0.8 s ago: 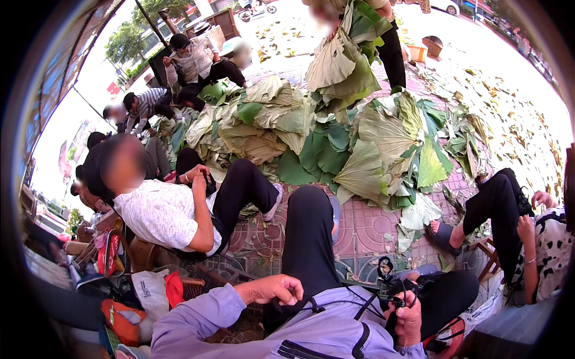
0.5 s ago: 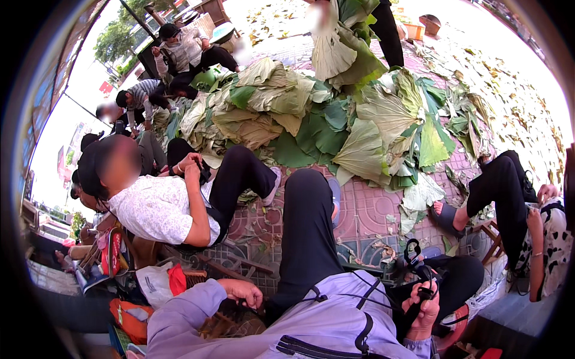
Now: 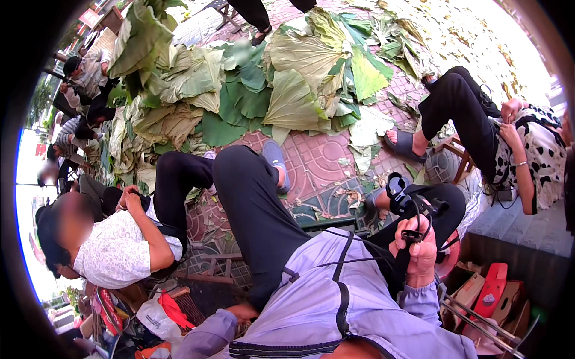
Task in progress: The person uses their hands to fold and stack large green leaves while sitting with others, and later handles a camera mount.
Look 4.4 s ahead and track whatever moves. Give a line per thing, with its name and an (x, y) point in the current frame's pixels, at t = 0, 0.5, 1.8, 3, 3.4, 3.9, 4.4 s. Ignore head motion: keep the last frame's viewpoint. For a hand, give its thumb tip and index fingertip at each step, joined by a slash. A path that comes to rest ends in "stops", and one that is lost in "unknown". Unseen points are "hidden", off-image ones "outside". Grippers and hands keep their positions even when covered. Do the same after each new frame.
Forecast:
black camera mount with strap: (409, 211) (384, 206) (352, 220) (363, 215) (364, 219) (352, 198) (331, 187)
left hand: (257, 321)/(260, 316) (264, 278)/(266, 280) (360, 243)/(362, 241) (370, 245)/(368, 243) (371, 240)/(373, 237) (365, 214)/(367, 213) (340, 196)/(343, 191)
right hand: (414, 248)/(411, 229) (399, 230)/(396, 213) (397, 303)/(396, 298) (460, 278)/(444, 277) (464, 275)/(448, 272) (468, 276)/(451, 271) (430, 301)/(412, 298)

